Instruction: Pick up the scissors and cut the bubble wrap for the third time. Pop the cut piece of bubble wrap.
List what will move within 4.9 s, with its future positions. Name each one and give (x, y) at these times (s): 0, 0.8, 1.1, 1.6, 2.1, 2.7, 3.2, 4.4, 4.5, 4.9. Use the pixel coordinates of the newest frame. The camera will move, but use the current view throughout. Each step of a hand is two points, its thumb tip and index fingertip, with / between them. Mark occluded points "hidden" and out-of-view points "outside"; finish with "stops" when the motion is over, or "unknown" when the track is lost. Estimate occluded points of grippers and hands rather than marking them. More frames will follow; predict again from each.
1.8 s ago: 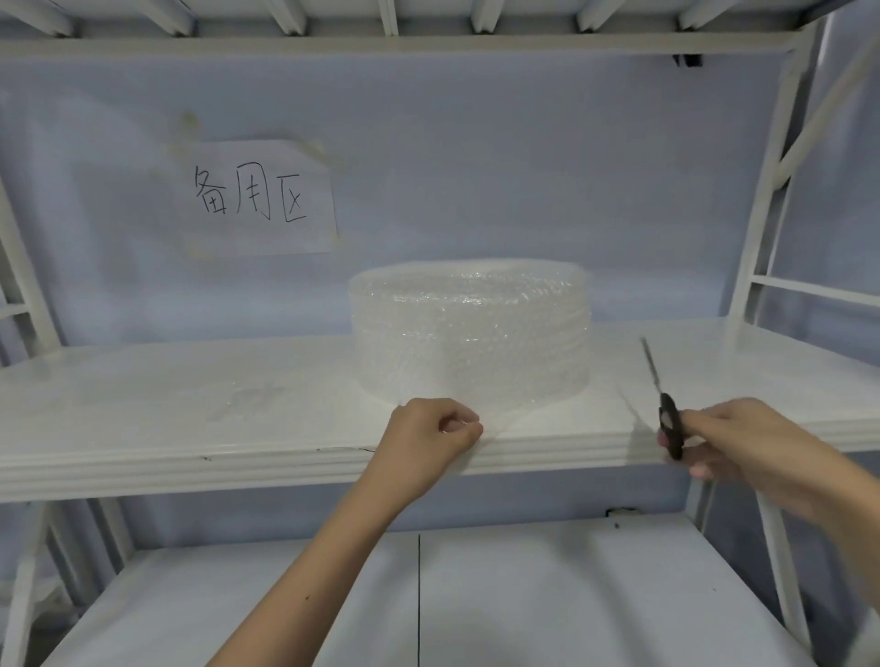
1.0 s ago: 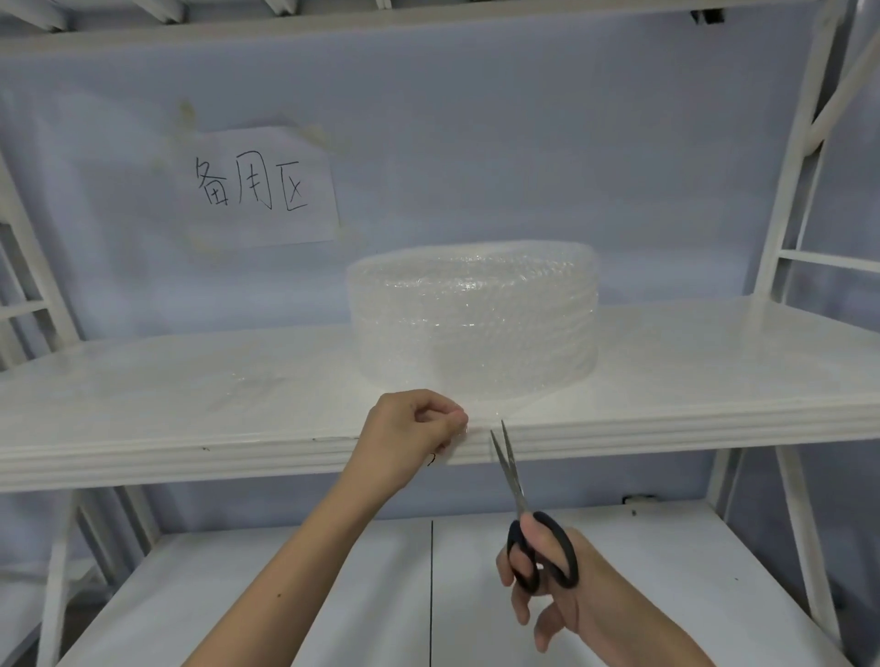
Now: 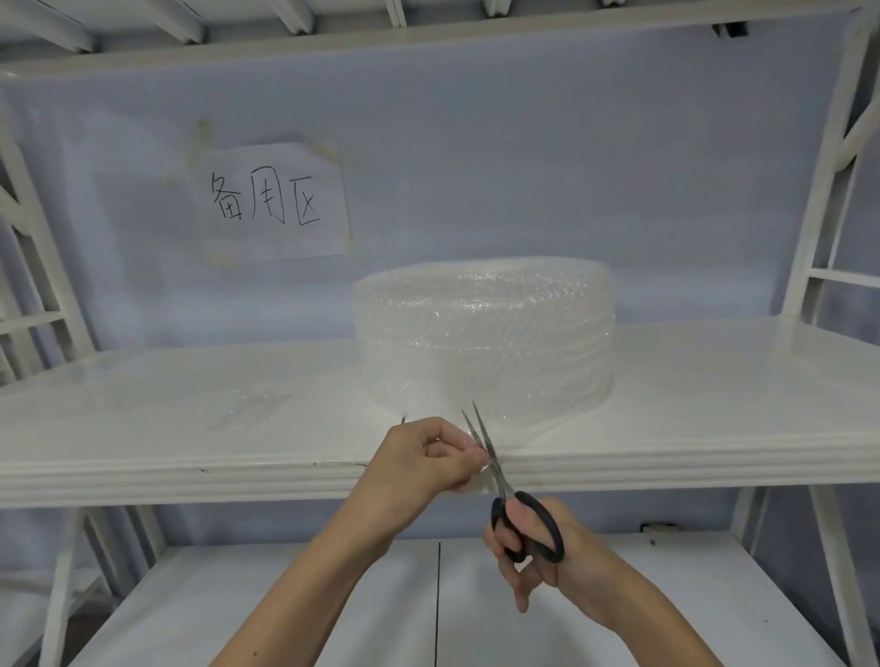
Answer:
black-handled scissors: (505, 492) (502, 470) (505, 470) (502, 448) (491, 415) (470, 350) (629, 321) (635, 400) stops
small piece of bubble wrap: (478, 465) (468, 456) (475, 459) (474, 460) (485, 485) (485, 515) (459, 458) (410, 423) (400, 425) (390, 431)
left hand: (483, 453)/(477, 457) (438, 367)/(472, 433) (473, 412)/(482, 443) (475, 421)/(476, 456) (482, 440)/(484, 474) (490, 488)/(479, 523) (456, 427)/(468, 412) (412, 391)/(432, 379) (403, 390)/(423, 376) (359, 395)/(380, 364)
right hand: (494, 507)/(513, 554) (495, 488)/(515, 530) (497, 485)/(514, 532) (490, 467)/(510, 509) (483, 433)/(498, 477) (444, 353)/(471, 409) (590, 320)/(584, 356) (424, 381)/(451, 417) (374, 401)/(391, 418) (371, 411)/(364, 420)

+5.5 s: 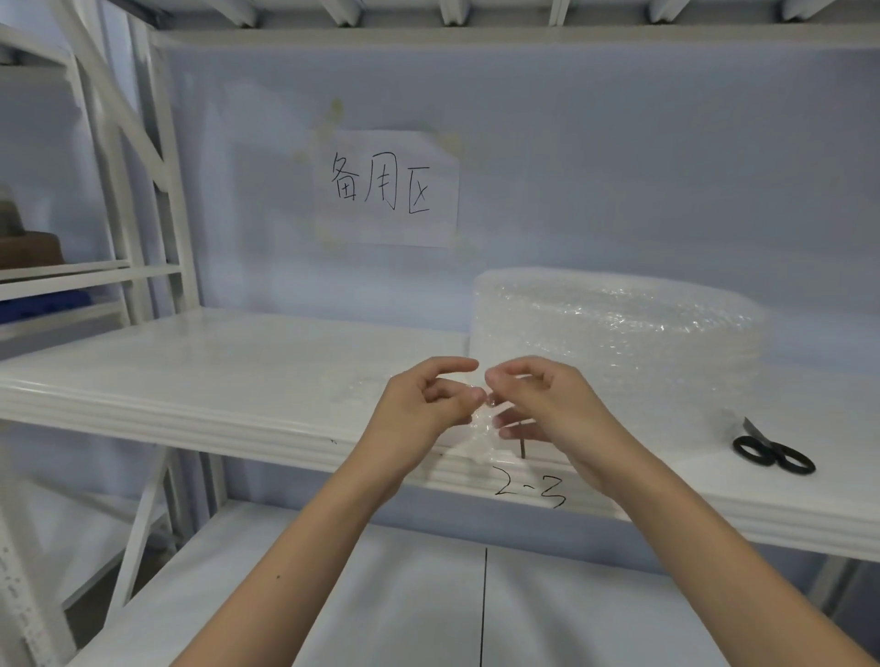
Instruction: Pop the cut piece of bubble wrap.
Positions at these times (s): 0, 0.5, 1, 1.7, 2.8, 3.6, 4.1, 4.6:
small piece of bubble wrap: (483, 418) (441, 401) (390, 377) (391, 385) (420, 377) (420, 385) (432, 366) (417, 371)
left hand: (482, 391)/(480, 363) (441, 389)/(434, 363) (377, 383)/(377, 375) (361, 377)/(369, 376) (387, 349)/(395, 336) (423, 360)/(423, 359) (426, 380)/(429, 372) (414, 380)/(412, 372)
right hand: (487, 372)/(482, 383) (443, 372)/(440, 374) (402, 346)/(400, 350) (410, 362)/(413, 377) (440, 356)/(433, 351) (434, 346)/(429, 341) (434, 338)/(428, 337) (425, 346)/(424, 341)

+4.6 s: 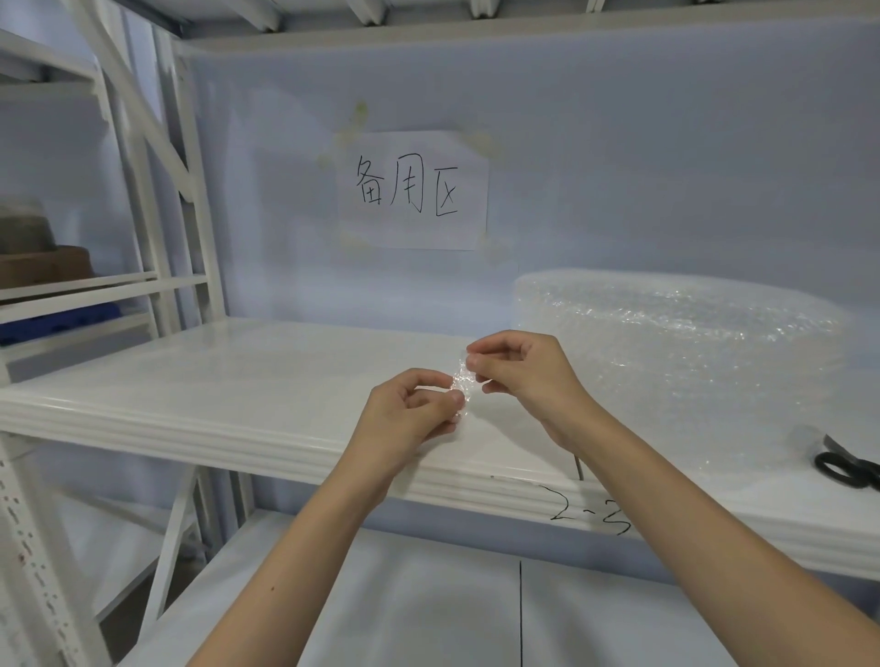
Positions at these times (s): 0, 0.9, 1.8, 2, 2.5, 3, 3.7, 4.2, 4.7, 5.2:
small piece of bubble wrap: (462, 385) (453, 383) (455, 377) (454, 376) (456, 390) (424, 403) (415, 398) stops
left hand: (460, 395)/(456, 387) (440, 394)/(434, 383) (443, 392)/(454, 404) (442, 389)/(452, 401) (439, 398)/(446, 403) (369, 378)/(392, 371) (346, 378)/(369, 368) (352, 370)/(366, 364) (360, 379)/(374, 369) (348, 368)/(365, 366)
right hand: (469, 359)/(467, 353) (458, 357)/(457, 352) (462, 354)/(461, 348) (462, 353)/(461, 346) (465, 364)/(463, 360) (449, 390)/(452, 389) (450, 377)/(448, 385) (457, 389)/(444, 392) (455, 396)/(446, 404) (450, 397)/(441, 406)

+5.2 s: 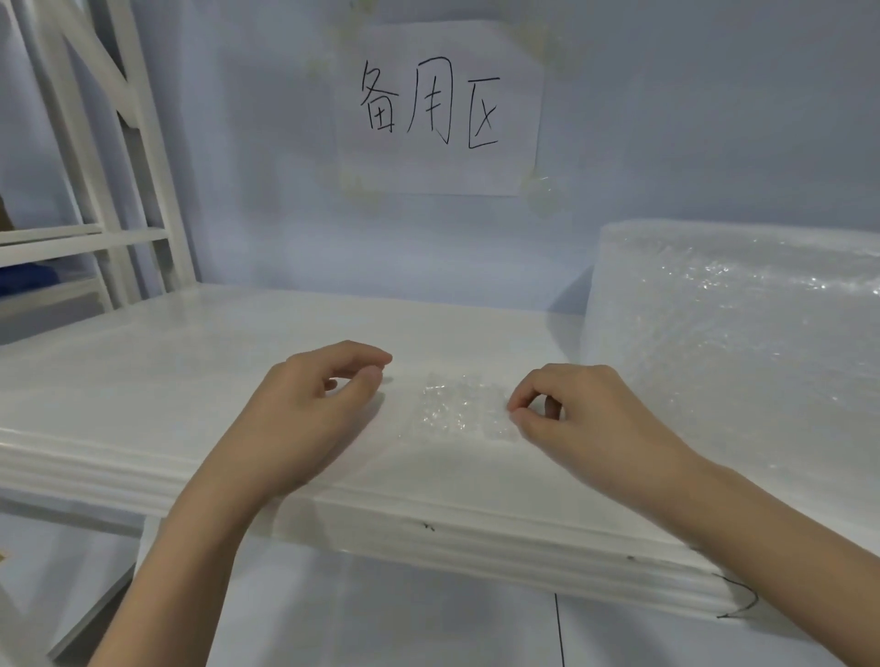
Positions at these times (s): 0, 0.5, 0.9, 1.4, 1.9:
small piece of bubble wrap: (462, 407) (456, 406) (452, 405) (448, 404) (443, 402)
left hand: (370, 365)/(395, 361) (365, 363)/(390, 361) (367, 364)/(393, 362) (369, 368)/(391, 365) (351, 360)/(373, 358)
right hand: (521, 405)/(508, 419) (508, 406)/(499, 421) (503, 405)/(497, 420) (501, 404)/(495, 417) (501, 402)/(490, 417)

